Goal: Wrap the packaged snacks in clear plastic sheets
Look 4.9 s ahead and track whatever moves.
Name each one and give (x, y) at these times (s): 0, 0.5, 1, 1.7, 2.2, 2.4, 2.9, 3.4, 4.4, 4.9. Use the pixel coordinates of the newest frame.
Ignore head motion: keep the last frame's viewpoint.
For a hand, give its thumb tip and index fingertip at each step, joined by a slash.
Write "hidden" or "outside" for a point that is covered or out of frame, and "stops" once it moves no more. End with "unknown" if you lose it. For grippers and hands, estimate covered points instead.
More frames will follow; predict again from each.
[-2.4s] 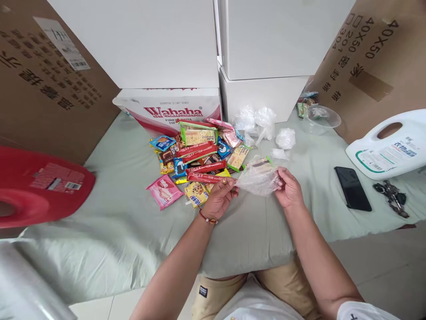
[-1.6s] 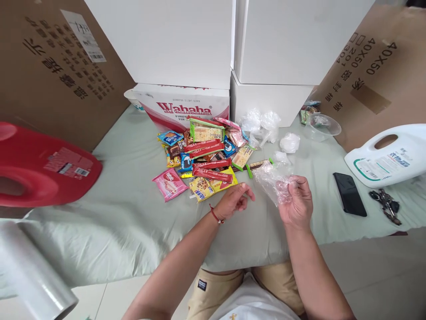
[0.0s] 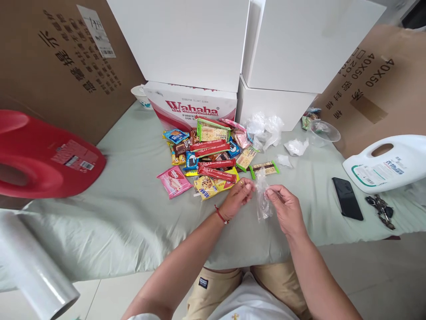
clear plastic sheet: (263, 196) (274, 202) (273, 210) (280, 205) (277, 196) (275, 195) (266, 207) (260, 204) (266, 226) (274, 224)
left hand: (253, 186)/(252, 189) (252, 189)/(245, 185) (254, 188)/(239, 187) (251, 196)/(254, 182) (259, 193)/(259, 194) (263, 203)/(258, 202) (251, 183)/(239, 186) (231, 201)/(224, 201) (240, 263)/(243, 270) (247, 234)/(251, 218)
right hand: (267, 192)/(265, 192) (299, 192)/(298, 194) (298, 208)/(299, 201) (252, 206)/(258, 197) (271, 196)/(271, 200) (268, 196)/(268, 200) (294, 203)/(296, 205) (283, 189)/(283, 191) (273, 185)/(273, 186) (284, 190)/(283, 184)

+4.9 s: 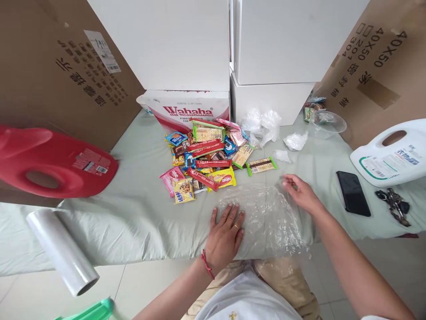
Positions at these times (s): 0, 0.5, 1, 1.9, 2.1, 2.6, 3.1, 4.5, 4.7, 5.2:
clear plastic sheet: (270, 220) (264, 223) (271, 234) (288, 241) (278, 225) (271, 222) (270, 218) (241, 232) stops
green-edged cracker packet with dark stripe: (261, 165) (261, 165) (261, 165) (261, 165) (261, 165) (261, 165) (261, 165) (264, 201) (258, 208) (259, 215)
left hand: (242, 230)/(246, 214) (233, 220)/(237, 199) (226, 267)/(229, 273) (254, 246)/(257, 228) (239, 222)/(247, 206) (229, 210)/(238, 207) (244, 219)/(243, 198) (250, 226)/(240, 198) (250, 225)/(238, 196) (245, 217)/(239, 196)
right hand: (280, 187)/(280, 180) (284, 179)/(282, 181) (276, 189)/(276, 190) (322, 217)/(325, 219) (317, 215)/(320, 216) (315, 206)/(312, 210) (292, 177)/(290, 178) (259, 206)/(271, 205) (256, 211)/(268, 210) (251, 165)/(264, 160)

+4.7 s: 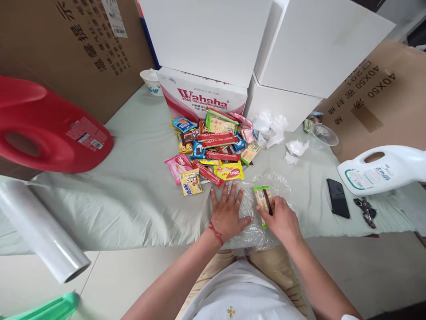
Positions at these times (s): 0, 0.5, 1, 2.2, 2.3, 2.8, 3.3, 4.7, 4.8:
clear plastic sheet: (256, 220) (256, 220) (256, 220) (276, 214) (281, 215) (291, 215) (290, 212) (270, 200) (271, 201)
green-edged cracker packet: (250, 153) (250, 153) (267, 165) (267, 207) (267, 207) (267, 207) (270, 212) (262, 197) (262, 197)
left hand: (253, 218)/(243, 190) (251, 210)/(244, 190) (251, 211)/(244, 191) (231, 187)/(231, 189) (234, 185)/(234, 188) (275, 181)/(270, 184) (272, 208)/(277, 205) (257, 180)/(247, 176) (256, 183)/(247, 182)
right hand: (260, 205)/(271, 205) (259, 163)/(269, 159) (262, 171)/(273, 157) (252, 245)/(248, 246) (262, 248)/(257, 248) (286, 238)/(281, 246) (302, 217)/(302, 217) (265, 221)/(258, 210) (262, 225)/(257, 207)

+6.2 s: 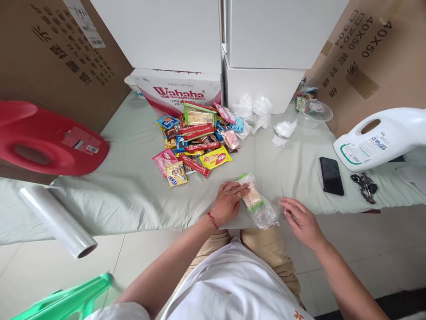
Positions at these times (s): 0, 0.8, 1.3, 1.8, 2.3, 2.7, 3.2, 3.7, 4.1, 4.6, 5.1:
clear plastic sheet: (258, 203) (249, 201) (246, 196) (246, 197) (241, 192) (243, 187) (241, 193) (245, 201) (247, 192) (303, 143) (301, 134)
green-edged cracker packet: (251, 194) (248, 199) (248, 197) (247, 198) (243, 192) (244, 187) (241, 193) (246, 200) (248, 191) (304, 143) (301, 134)
left hand: (235, 201)/(251, 191) (236, 206)/(251, 190) (251, 203)/(250, 202) (243, 195)/(248, 195) (246, 194)/(235, 187) (241, 185)/(239, 185) (238, 182)/(240, 191) (240, 184)/(243, 199) (241, 179)/(249, 194) (226, 192)/(228, 196) (194, 206)/(183, 217)
right hand: (284, 216)/(274, 208) (257, 192)/(254, 195) (253, 189)/(254, 192) (262, 192)/(258, 189) (248, 190)/(248, 185) (249, 183)/(252, 182) (264, 183)/(256, 181) (258, 186)/(254, 196) (265, 185)/(254, 188) (310, 139)/(314, 146) unknown

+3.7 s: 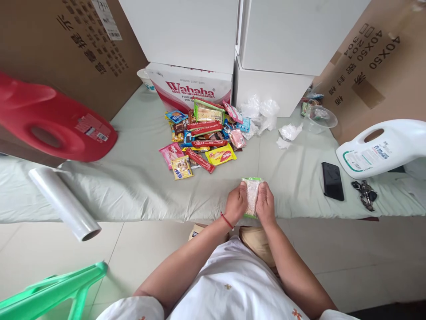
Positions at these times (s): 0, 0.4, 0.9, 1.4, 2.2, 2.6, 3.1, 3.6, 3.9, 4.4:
clear plastic sheet: (252, 196) (254, 188) (309, 147) (309, 138) (308, 118) stops
green-edged cracker packet: (252, 196) (254, 188) (309, 147) (309, 138) (308, 118) stops
clear plastic sheet: hidden hidden hidden hidden (245, 183) (235, 194) (241, 190) (237, 188) (233, 195) (246, 196)
left hand: (244, 181)/(246, 197) (246, 177)/(252, 192) (231, 188)/(232, 192) (198, 199)/(187, 209) (242, 186)/(244, 194) (233, 183)/(236, 189) (241, 189)/(239, 193) (218, 176)/(217, 184) (221, 175)/(221, 184) (223, 182)/(219, 189)
right hand: (263, 184)/(257, 194) (269, 184)/(257, 186) (315, 144)/(319, 151) unknown

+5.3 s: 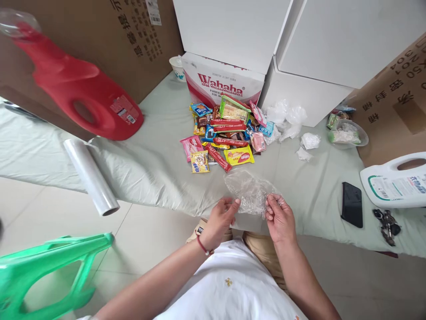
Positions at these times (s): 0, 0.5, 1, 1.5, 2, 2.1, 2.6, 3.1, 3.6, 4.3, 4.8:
clear plastic sheet: (252, 193) (254, 194) (252, 202) (252, 203) (260, 203) stops
yellow Nabati wafer packet: (239, 156) (239, 156) (239, 156) (239, 156) (239, 156) (239, 156) (234, 156) (259, 156) (253, 196) stops
large green-edged cracker packet: (235, 111) (235, 111) (235, 111) (235, 111) (235, 111) (235, 111) (235, 111) (235, 111) (235, 111) (227, 109) (226, 131)
long red snack stick packet: (228, 125) (228, 125) (228, 125) (228, 125) (228, 125) (228, 125) (228, 125) (228, 125) (228, 125) (226, 126) (223, 149)
long red snack stick packet: (230, 142) (230, 142) (230, 142) (230, 142) (230, 142) (230, 142) (230, 142) (230, 142) (230, 142) (230, 142) (235, 165)
left hand: (239, 197)/(235, 204) (228, 182)/(223, 188) (229, 180)/(222, 191) (220, 184)/(212, 189) (239, 193)/(240, 183) (234, 196)/(237, 183) (235, 200)/(237, 184) (238, 205)/(236, 184) (233, 198)/(236, 182) stops
right hand: (268, 196)/(269, 199) (293, 194)/(293, 196) (287, 171)/(283, 176) (283, 194)/(286, 185) (285, 200)/(288, 188) (292, 200)/(293, 193) (245, 161)/(236, 149) (262, 166)/(265, 150) (255, 209)/(254, 191) (221, 118)/(234, 98) (228, 155)/(226, 139)

